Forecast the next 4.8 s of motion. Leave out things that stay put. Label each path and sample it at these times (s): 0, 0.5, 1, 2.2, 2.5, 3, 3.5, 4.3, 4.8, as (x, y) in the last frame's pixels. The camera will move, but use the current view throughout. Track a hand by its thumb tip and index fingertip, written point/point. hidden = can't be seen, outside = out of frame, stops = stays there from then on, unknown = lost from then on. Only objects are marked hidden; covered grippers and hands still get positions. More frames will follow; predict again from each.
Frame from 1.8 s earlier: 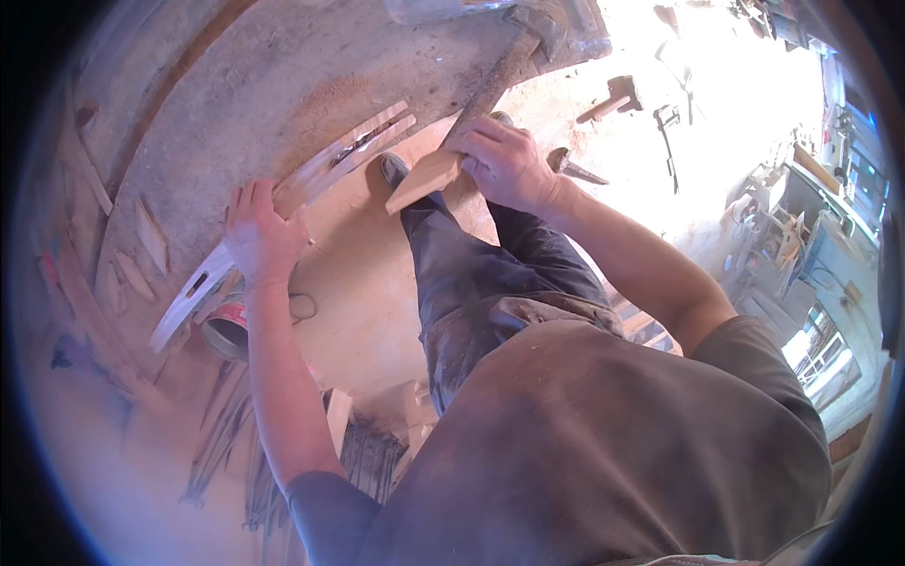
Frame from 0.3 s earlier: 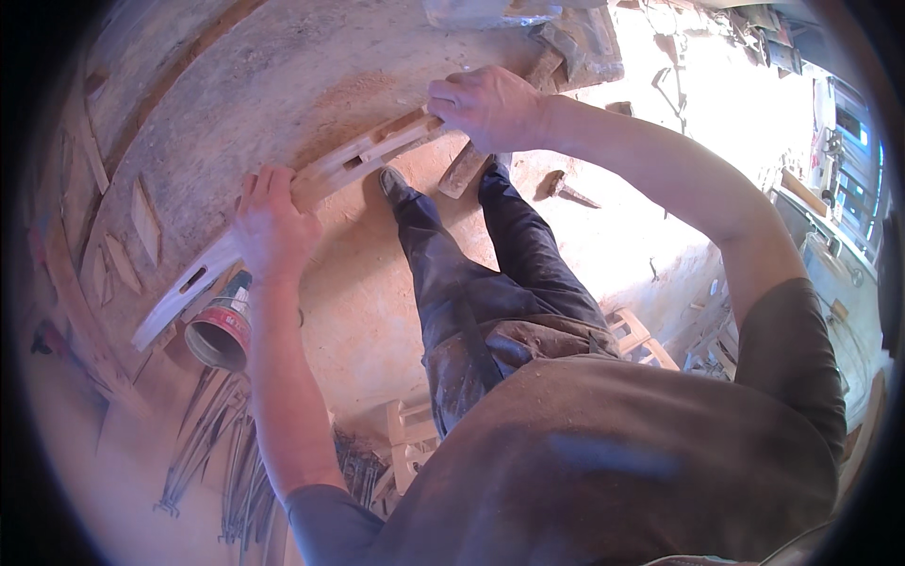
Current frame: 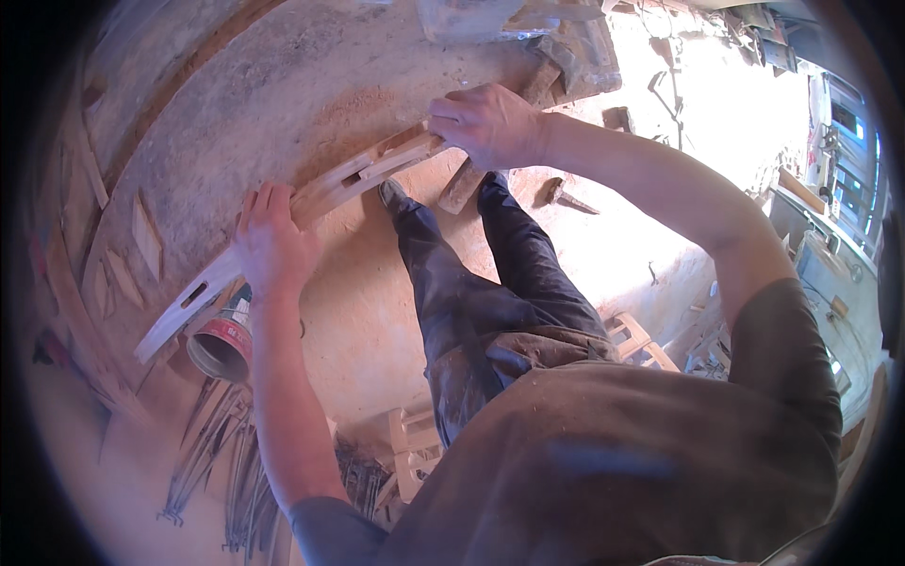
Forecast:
long curved wooden rail with mortise slots: (290, 212) (293, 218) (292, 220) (300, 213) (298, 214) (272, 224) (265, 233) (439, 132) (503, 91)
small flat pointed wooden insert: (410, 141) (413, 142) (404, 147) (429, 144) (420, 142) (408, 138) (404, 142) (599, 92) (608, 76)
hatchet with wooden handle: (502, 130) (502, 130) (502, 130) (505, 170) (483, 167) (518, 162) (574, 162) (626, 221) (649, 151)
left hand: (302, 222)/(287, 195) (297, 224)/(296, 204) (384, 179)/(366, 143) (385, 167)/(374, 148) (380, 173)/(367, 140) (318, 215)/(292, 189) (320, 216)/(296, 190) (524, 128)/(502, 99) (558, 96)/(542, 67)
right hand: (453, 142)/(442, 130) (464, 138)/(451, 126) (449, 144)/(436, 124) (492, 238)/(513, 223) (485, 244)/(504, 227) (502, 218)/(516, 212) (508, 224)/(531, 210) (594, 246)/(600, 245) (643, 192)/(649, 185)

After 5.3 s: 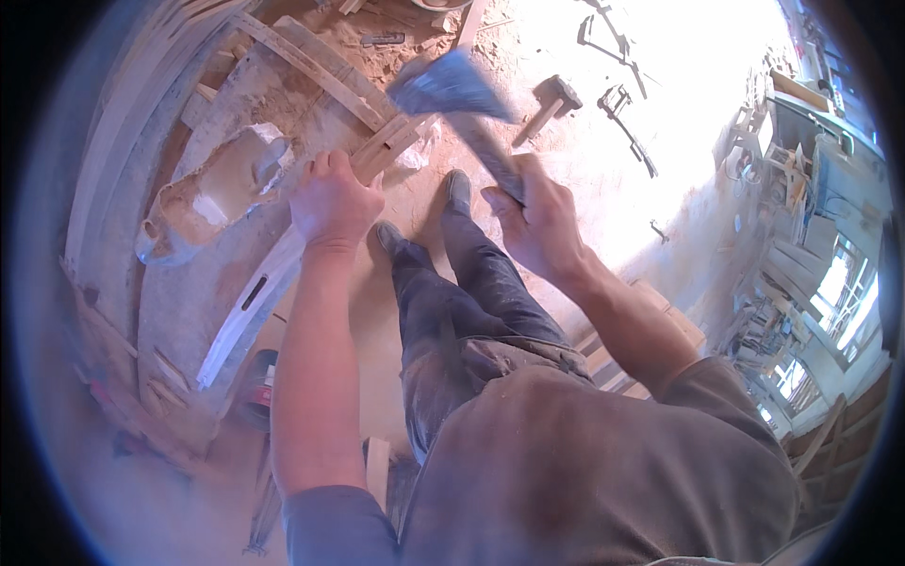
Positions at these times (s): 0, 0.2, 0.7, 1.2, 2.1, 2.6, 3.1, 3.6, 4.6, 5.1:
long curved wooden rail with mortise slots: (308, 224) (308, 220) (306, 210) (310, 205) (303, 212) (301, 208) (299, 216) (331, 219) (331, 208) (329, 191)
small flat pointed wooden insert: (434, 97) (440, 93) (430, 97) (431, 101) (428, 103) (426, 103) (424, 107) (438, 113) (447, 120) (416, 117)
hatchet with wooden handle: (484, 144) (461, 143) (551, 125) (566, 120) (474, 146) (516, 119) (506, 162) (509, 196) (506, 199) (479, 147)
left hand: (371, 175)/(343, 163) (374, 172)/(344, 159) (382, 146)/(356, 145) (382, 151)/(356, 144) (375, 168)/(349, 155) (370, 166)/(342, 157) (364, 171)/(345, 153) (362, 211)/(365, 163) (366, 214)/(375, 163) (397, 164)/(366, 138)
right hand: (490, 192)/(503, 174) (487, 179)/(495, 162) (520, 142)/(524, 148) (533, 143)/(535, 146) (483, 194)/(493, 184) (501, 167)/(512, 165) (487, 201)/(495, 195) (484, 210)/(489, 212) (477, 227)/(487, 233) (471, 191)/(488, 185)

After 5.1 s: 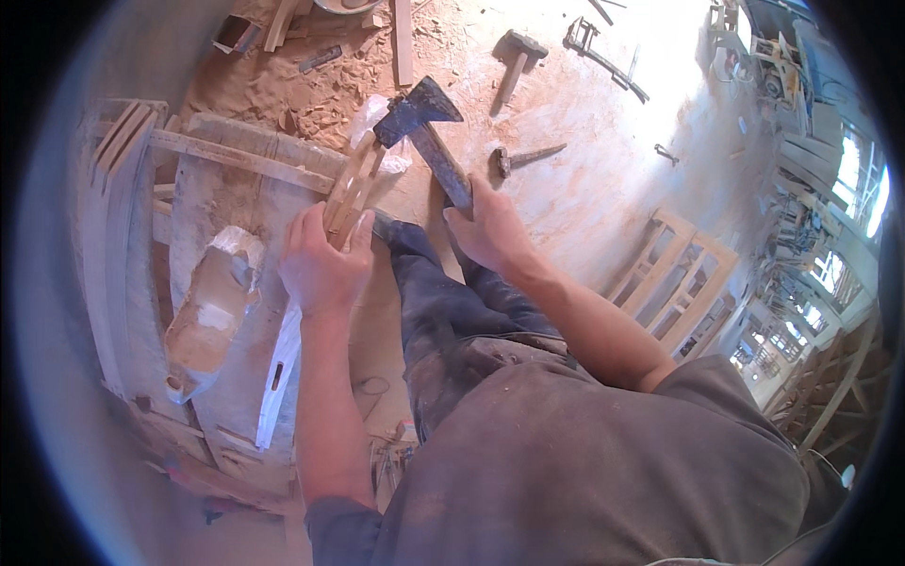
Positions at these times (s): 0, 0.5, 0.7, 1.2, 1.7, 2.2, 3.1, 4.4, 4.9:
long curved wooden rail with mortise slots: (311, 269) (307, 259) (310, 257) (301, 263) (301, 275) (301, 278) (297, 300) (299, 302) (311, 278)
small flat pointed wooden insert: (365, 161) (370, 152) (372, 149) (374, 148) (377, 147) (374, 150) (368, 156) (358, 172) (374, 156)
hatchet with wooden handle: (443, 163) (438, 151) (511, 125) (428, 166) (490, 151) (438, 168) (483, 195) (436, 202) (464, 165)
left hand: (365, 217)/(326, 202) (335, 211)/(323, 207) (338, 212)/(324, 208) (338, 214)/(322, 209) (339, 218)/(326, 207) (333, 214)/(322, 203) (334, 273)/(301, 254) (328, 267)/(302, 261) (340, 236)/(328, 231)
right hand: (450, 212)/(465, 198) (455, 198)/(467, 181) (464, 175)/(481, 166) (449, 214)/(463, 196) (464, 204)/(480, 190) (462, 215)/(475, 194) (476, 243)/(487, 230) (451, 256)/(462, 225) (483, 226)/(491, 207)

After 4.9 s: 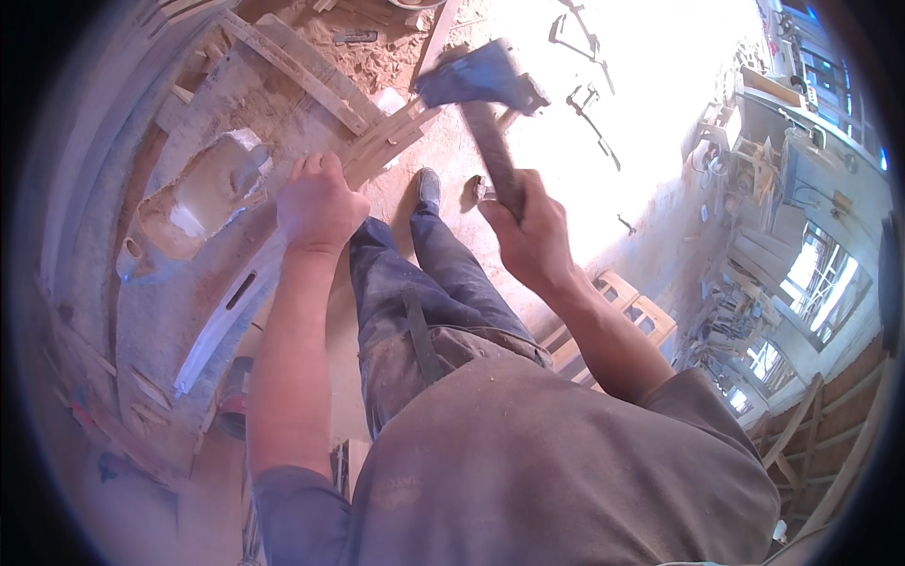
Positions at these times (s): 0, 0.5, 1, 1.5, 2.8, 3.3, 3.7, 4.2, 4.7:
long curved wooden rail with mortise slots: (300, 215) (293, 214) (277, 224) (294, 210) (286, 217) (281, 223) (276, 221) (300, 244) (311, 233)
small flat pointed wooden insert: (406, 122) (426, 106) (404, 117) (418, 115) (400, 129) (400, 125) (401, 122) (417, 141) (430, 145)
hatchet with wooden handle: (492, 149) (618, 163) (495, 152) (603, 148) (468, 159) (445, 162) (469, 182) (494, 237) (467, 150)
left hand: (344, 184)/(335, 174) (351, 184)/(333, 175) (332, 199)/(312, 184) (368, 168)/(337, 155) (360, 169)/(338, 159) (346, 166)/(331, 153) (343, 177)/(330, 151) (332, 242)/(356, 198) (343, 232)/(368, 206)
right hand: (492, 205)/(503, 191) (518, 192)/(525, 181) (471, 190)/(482, 192) (552, 155)/(547, 153) (461, 216)/(469, 208) (448, 211)/(457, 205) (452, 229)/(459, 223) (473, 247)/(467, 255) (441, 155)/(437, 156)

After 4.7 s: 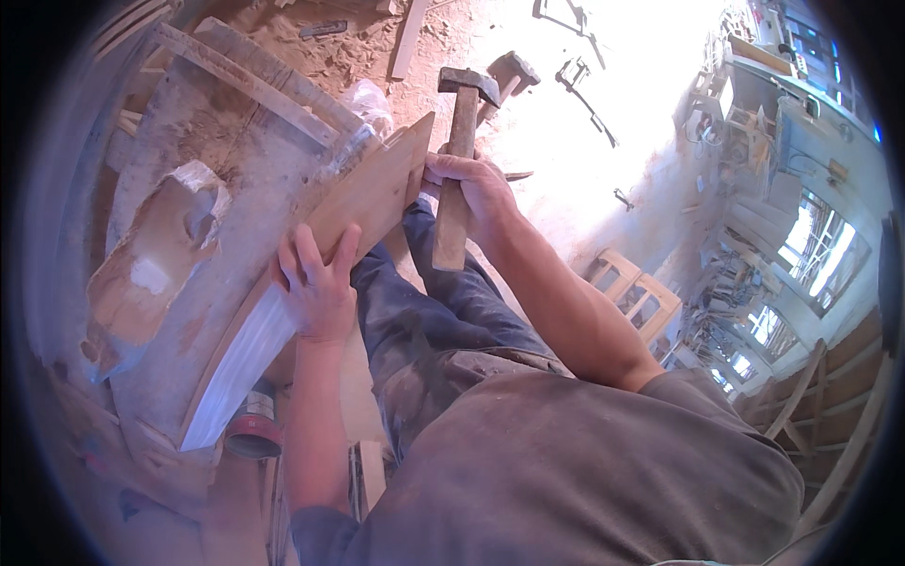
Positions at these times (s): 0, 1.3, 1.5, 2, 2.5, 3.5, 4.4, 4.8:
long curved wooden rail with mortise slots: (290, 266) (276, 243) (273, 245) (268, 242) (265, 238) (277, 231) (264, 243) (263, 244)
small flat pointed wooden insert: (416, 147) (372, 138) (405, 107) (407, 108) (407, 105) (409, 106) (387, 127) (404, 113)
hatchet with wooden handle: (460, 149) (469, 147) (661, 235) (773, 245) (787, 140) (478, 145) (467, 144) (485, 159)
left hand: (327, 257)/(351, 226) (334, 195)/(323, 177) (336, 193)/(321, 178) (342, 184)/(320, 174) (340, 184)/(315, 174) (363, 180)/(319, 170) (356, 188)/(309, 187) (352, 188)/(306, 171)
right hand: (430, 158)/(425, 158) (492, 190)/(504, 171) (526, 196)/(526, 178) (556, 185)/(565, 151) (649, 178)/(659, 149) (500, 176)/(503, 171) (472, 192)/(483, 188) (462, 200)/(473, 200)

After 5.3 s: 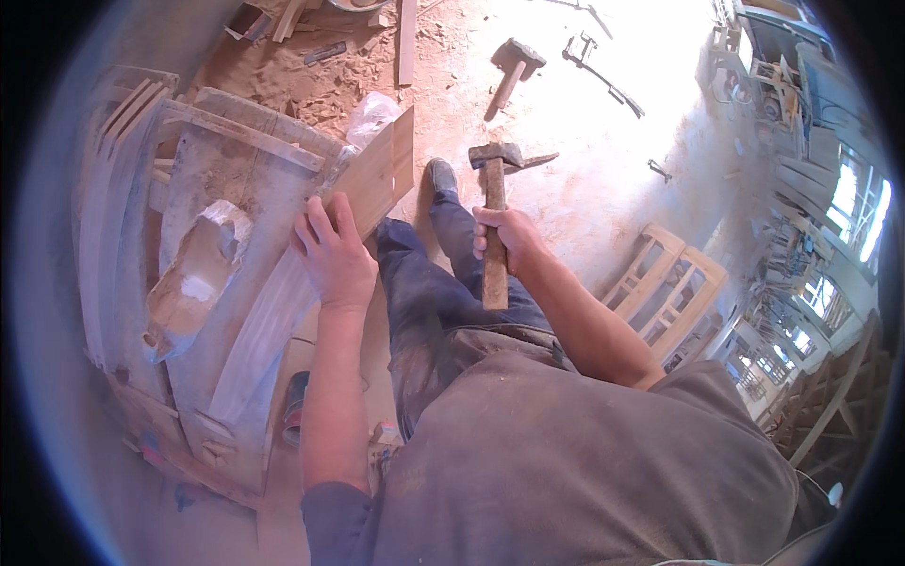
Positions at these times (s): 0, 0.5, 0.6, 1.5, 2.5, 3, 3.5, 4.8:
long curved wooden rail with mortise slots: (308, 255) (316, 253) (316, 254) (304, 259) (285, 254) (283, 261) (281, 258) (271, 260)
small flat pointed wooden insert: (402, 141) (413, 145) (414, 144) (390, 164) (370, 147) (345, 178) (358, 158) (349, 166)
hatchet with wooden handle: (495, 205) (472, 204) (471, 203) (451, 177) (438, 144) (413, 183) (424, 156) (424, 183)
left hand: (349, 238)/(340, 196) (352, 232)/(352, 198) (353, 232)/(353, 199) (336, 233)/(325, 212) (315, 229)/(302, 215) (318, 229)/(303, 215) (319, 227)/(302, 215) (319, 215)/(300, 196)
right hand: (473, 209)/(478, 218) (452, 210)/(459, 218) (451, 208)/(459, 217) (445, 214)/(458, 208) (439, 190)/(448, 181) (430, 229)/(441, 215) (435, 199)/(446, 189) (428, 226)/(437, 216)

